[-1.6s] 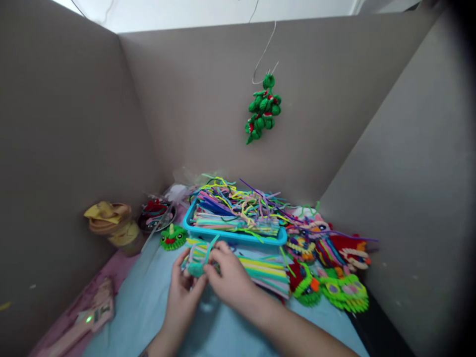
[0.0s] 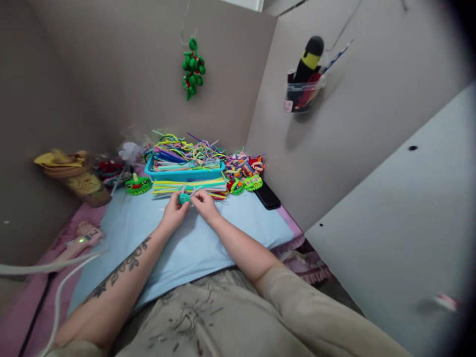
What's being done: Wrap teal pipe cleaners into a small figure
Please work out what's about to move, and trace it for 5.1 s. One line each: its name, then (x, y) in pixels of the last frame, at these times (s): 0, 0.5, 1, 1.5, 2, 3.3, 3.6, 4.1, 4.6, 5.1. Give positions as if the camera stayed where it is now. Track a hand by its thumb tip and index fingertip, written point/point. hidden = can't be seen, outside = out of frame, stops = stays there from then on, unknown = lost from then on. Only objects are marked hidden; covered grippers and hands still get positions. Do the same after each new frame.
small teal pipe cleaner figure: (184, 198) (182, 202) (183, 201) (181, 201) (182, 203) (181, 206) (181, 194) (174, 197) (170, 196) (174, 198)
left hand: (191, 202)/(186, 193) (189, 207)/(181, 195) (188, 206)/(177, 192) (188, 206)/(179, 195) (187, 205)/(179, 195) (183, 206)/(181, 201) (178, 204)/(171, 198) (177, 205)/(169, 196) (172, 202)/(163, 193) (174, 203)/(172, 197)
right hand: (192, 197)/(195, 201) (190, 202)/(195, 207) (189, 201)/(192, 204) (189, 202)/(191, 206) (191, 203)/(193, 202) (187, 203)/(189, 207) (189, 191)/(189, 198) (183, 198)/(182, 201) (188, 197)/(184, 194) (191, 197)/(187, 198)

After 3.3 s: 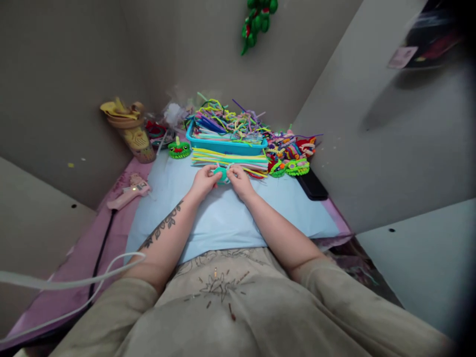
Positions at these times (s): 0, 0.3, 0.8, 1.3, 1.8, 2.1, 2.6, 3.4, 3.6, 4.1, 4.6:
small teal pipe cleaner figure: (221, 174) (223, 160) (215, 163) (213, 160) (216, 163) (217, 164) (217, 163) (218, 163) (217, 162) (212, 160) (218, 161)
left hand: (223, 173)/(221, 169) (220, 170)/(213, 162) (219, 170)/(211, 160) (216, 166)/(206, 156) (216, 168)/(214, 162) (217, 169)/(215, 164) (217, 169)/(215, 164) (219, 171)/(219, 166) (217, 169)/(216, 164) (213, 165)/(210, 160) (219, 169)/(217, 161)
right hand: (227, 171)/(227, 176) (231, 158)/(229, 166) (224, 165)/(222, 169) (230, 164)/(225, 161) (232, 165)/(227, 166) (228, 165)/(226, 165) (220, 172)/(221, 174) (219, 171)/(225, 169) (221, 171)/(226, 168) (217, 172)/(219, 172) (224, 166)/(225, 167)

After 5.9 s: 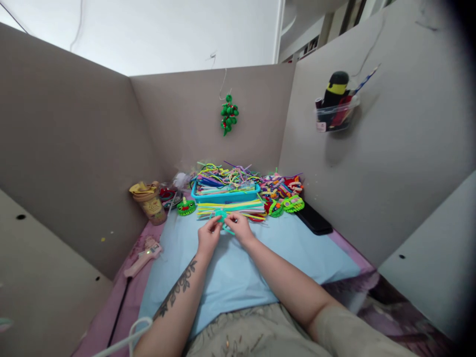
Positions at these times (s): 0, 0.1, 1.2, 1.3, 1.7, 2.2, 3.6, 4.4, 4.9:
small teal pipe cleaner figure: (222, 216) (222, 216) (217, 214) (218, 214) (221, 216) (219, 217) (219, 215) (211, 213) (215, 213)
left hand: (222, 224)/(221, 217) (222, 224)/(222, 217) (219, 220)/(216, 215) (220, 220)/(216, 213) (223, 222)/(219, 213) (221, 220)/(212, 211) (222, 221)/(213, 218) (213, 218)/(205, 218) (218, 220)/(209, 218)
right hand: (226, 219)/(228, 223) (226, 219)/(228, 223) (222, 221)/(223, 218) (223, 221)/(224, 220) (225, 219)/(227, 223) (227, 217)/(228, 216) (224, 217)/(229, 224) (224, 221)/(220, 216) (223, 220)/(221, 218)

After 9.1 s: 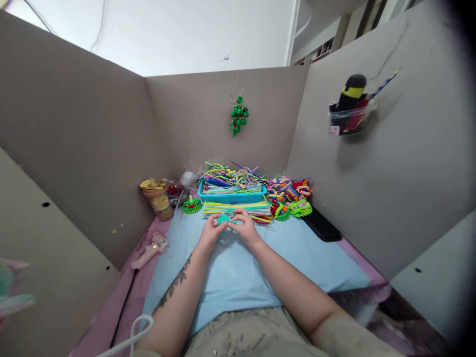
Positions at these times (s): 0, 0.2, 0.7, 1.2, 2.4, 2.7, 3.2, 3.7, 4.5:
left hand: (227, 222)/(221, 217) (226, 221)/(221, 217) (227, 224)/(222, 218) (227, 223)/(222, 218) (224, 221)/(215, 213) (229, 222)/(222, 211) (221, 217)/(212, 210) (219, 217)/(213, 213) (222, 218)/(215, 213)
right hand: (227, 223)/(230, 224) (226, 224)/(226, 221) (230, 223)/(231, 223) (230, 222)/(233, 223) (236, 212)/(236, 218) (236, 213)/(234, 218) (234, 215)/(233, 215) (228, 220)/(223, 213) (228, 219)/(224, 216)

